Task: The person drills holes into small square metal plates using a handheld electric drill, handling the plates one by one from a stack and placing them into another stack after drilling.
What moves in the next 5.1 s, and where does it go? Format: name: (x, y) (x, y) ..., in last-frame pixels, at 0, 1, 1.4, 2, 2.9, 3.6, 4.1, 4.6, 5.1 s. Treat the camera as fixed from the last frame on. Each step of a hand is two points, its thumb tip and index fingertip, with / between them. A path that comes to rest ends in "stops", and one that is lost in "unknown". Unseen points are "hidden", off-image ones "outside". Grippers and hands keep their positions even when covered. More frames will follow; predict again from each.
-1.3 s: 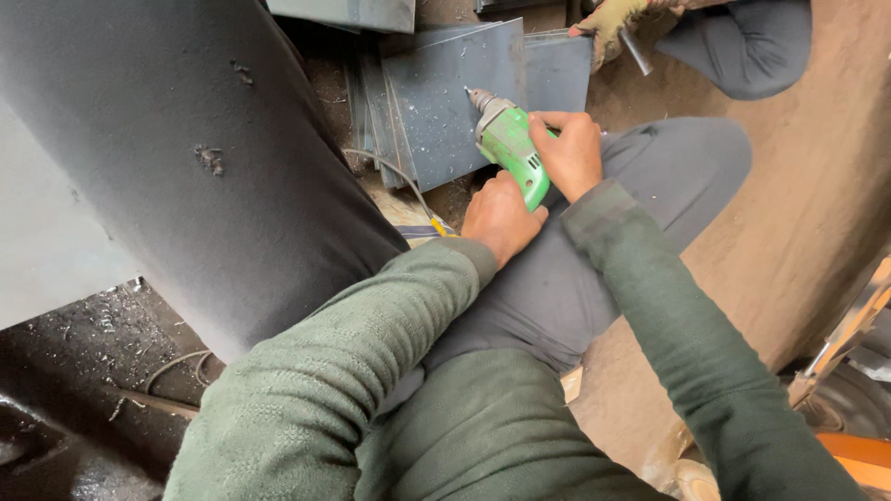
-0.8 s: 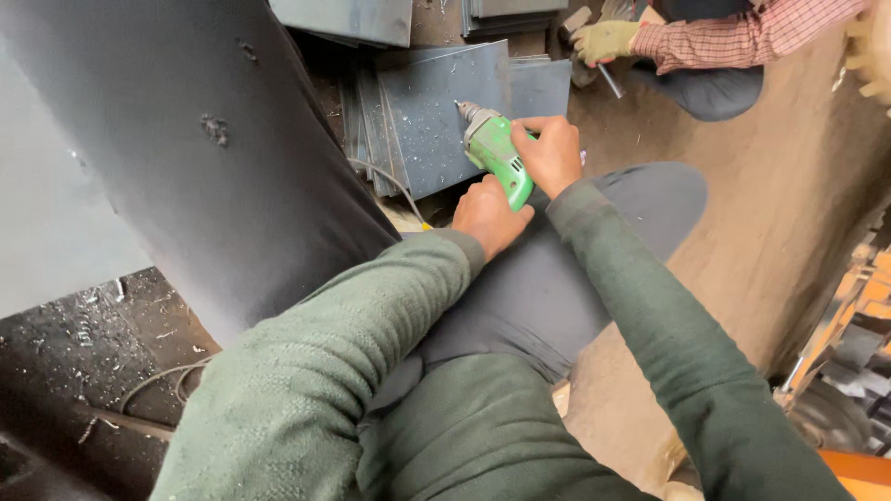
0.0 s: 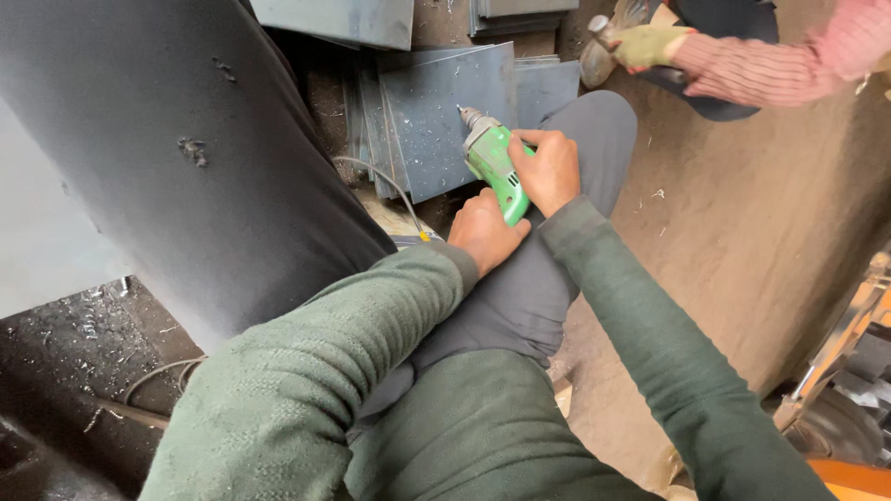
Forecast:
green electric drill: (494, 159) (478, 135) (476, 126) (474, 125) (472, 120) (468, 117) (466, 114) (474, 127) (473, 138)
left hand: (524, 224)/(494, 206) (522, 190)/(496, 183) (521, 189)/(494, 184) (524, 178)/(495, 181) (522, 172)/(496, 176) (521, 163)/(494, 166) (520, 154)/(494, 159) (522, 193)/(484, 179) (517, 194)/(483, 183)
right hand: (508, 134)/(512, 128) (502, 116)/(493, 113) (505, 115)/(497, 112) (511, 116)/(499, 109) (508, 115)/(494, 107) (502, 110)/(487, 103) (501, 106)/(485, 100) (503, 126)/(482, 108) (500, 102)/(484, 88)

